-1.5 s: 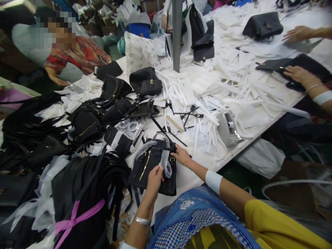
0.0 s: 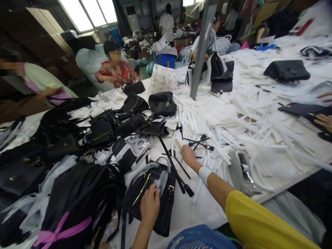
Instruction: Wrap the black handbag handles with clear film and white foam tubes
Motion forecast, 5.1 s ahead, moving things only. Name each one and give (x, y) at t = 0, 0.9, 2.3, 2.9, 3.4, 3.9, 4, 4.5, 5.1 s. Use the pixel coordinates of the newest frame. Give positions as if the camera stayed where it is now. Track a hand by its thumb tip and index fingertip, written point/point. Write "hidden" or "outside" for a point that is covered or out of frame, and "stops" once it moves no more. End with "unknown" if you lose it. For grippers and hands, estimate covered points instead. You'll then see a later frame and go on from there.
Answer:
small white paper strip: (178, 145) (170, 192) (162, 190) stops
left hand: (158, 190)/(157, 186) (157, 187)/(157, 182) (157, 190)/(152, 181) (157, 195)/(158, 190) (157, 193)/(156, 193) (155, 199)/(158, 188) (155, 200)/(157, 187) (158, 196)/(157, 189) (160, 194)/(157, 188)
right hand: (181, 151)/(182, 148) (173, 197)/(172, 199) (163, 196)/(161, 194) (161, 191)/(162, 192) (160, 196)/(161, 196) (158, 196)/(159, 192) (157, 197)/(156, 192) (161, 196)/(159, 194) (255, 179)/(254, 177)

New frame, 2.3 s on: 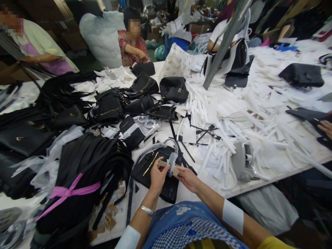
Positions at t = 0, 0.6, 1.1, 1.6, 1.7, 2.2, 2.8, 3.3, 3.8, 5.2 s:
left hand: (169, 165)/(163, 157) (169, 168)/(169, 165) (168, 167)/(167, 168) (166, 172)/(168, 163) (166, 173)/(168, 162) (170, 169)/(169, 164) (170, 169)/(167, 165) (171, 169)/(167, 165) (170, 167)/(168, 164) (170, 169)/(170, 166)
right hand: (175, 170)/(172, 168) (172, 165)/(172, 167) (172, 169)/(172, 170) (169, 169)/(169, 167) (170, 170)/(167, 166) (173, 169)/(170, 168) (259, 167)/(258, 165) (274, 175)/(270, 176) (245, 182)/(250, 186) (173, 171)/(173, 168)

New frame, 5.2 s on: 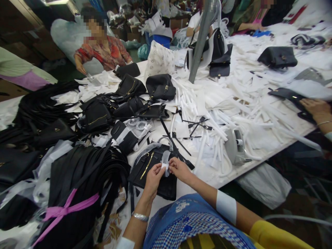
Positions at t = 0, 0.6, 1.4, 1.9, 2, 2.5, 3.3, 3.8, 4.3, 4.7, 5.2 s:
small white paper strip: (165, 167) (164, 167) (167, 169) (168, 169) (168, 169) (167, 170) (167, 171) (167, 172) (168, 173) (167, 172) (166, 171)
right hand: (170, 168)/(169, 165) (167, 167)/(168, 165) (177, 167)/(174, 163) (174, 171)/(173, 173) (173, 172)/(172, 174) (169, 173)/(168, 176) (169, 174)/(170, 177) (166, 174)/(163, 173) (167, 175)/(162, 171) (172, 174)/(169, 173) (168, 170)/(168, 164)

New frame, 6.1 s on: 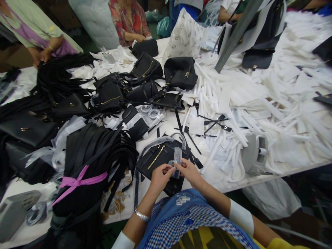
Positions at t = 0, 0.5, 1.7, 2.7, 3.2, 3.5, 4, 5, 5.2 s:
film-wrapped black strap: (176, 161) (178, 161) (175, 158) (196, 136) stops
film-wrapped black strap: (136, 195) (136, 195) (136, 195) (141, 219) (175, 184) (193, 190) (174, 185) (178, 180) (181, 187)
left hand: (174, 168)/(173, 170) (172, 166)/(172, 169) (177, 176)/(180, 169) (164, 146)/(158, 148) (178, 153)/(176, 153) (197, 218)/(196, 217) (151, 176)/(153, 177) (172, 180)/(173, 177) (173, 182)/(174, 181)
right hand: (175, 164)/(174, 162) (176, 164)/(175, 162) (179, 162)/(175, 167) (193, 168)/(187, 161) (185, 158)/(180, 158) (197, 142)/(192, 144) (214, 217)/(190, 194) (208, 192)/(199, 183) (208, 185)/(201, 181)

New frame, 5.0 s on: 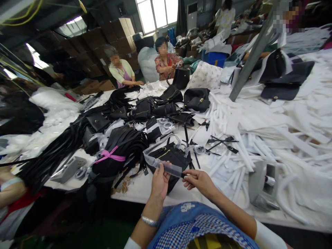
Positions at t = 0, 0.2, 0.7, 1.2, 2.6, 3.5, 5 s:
film-wrapped black strap: (167, 167) (167, 171) (161, 174) (158, 176) (164, 173) (168, 169) (170, 184)
left hand: (162, 164)/(164, 163) (163, 165)/(163, 164) (164, 176)/(168, 176) (157, 174)/(160, 173) (171, 179)/(170, 174) (173, 179)/(173, 177) (171, 204)/(172, 205)
right hand: (184, 177)/(182, 175) (184, 171)/(182, 172) (167, 179)/(166, 178) (165, 191)/(159, 185) (179, 178)/(174, 176) (176, 176)/(175, 177) (182, 202)/(177, 203)

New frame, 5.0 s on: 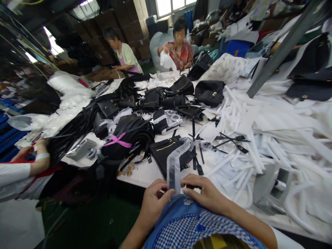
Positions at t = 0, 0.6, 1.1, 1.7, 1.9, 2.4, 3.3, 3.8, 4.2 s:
film-wrapped black strap: (174, 173) (177, 179) (182, 182) (181, 175) (182, 174) (182, 169) (182, 166) (185, 163) (184, 158)
left hand: (174, 190)/(175, 192) (174, 191)/(177, 192) (177, 197)/(180, 198) (180, 186)/(181, 191) (181, 188)/(183, 191) (182, 185)/(187, 186) (182, 174)/(181, 183) (182, 175)/(185, 171) (183, 162)/(184, 164)
right hand: (185, 190)/(180, 190) (184, 199)/(176, 200) (185, 199)/(184, 206) (187, 196)/(183, 197) (189, 188)/(187, 195) (184, 181)/(184, 188) (187, 179)/(182, 179) (186, 174)/(185, 175) (187, 169)/(184, 167)

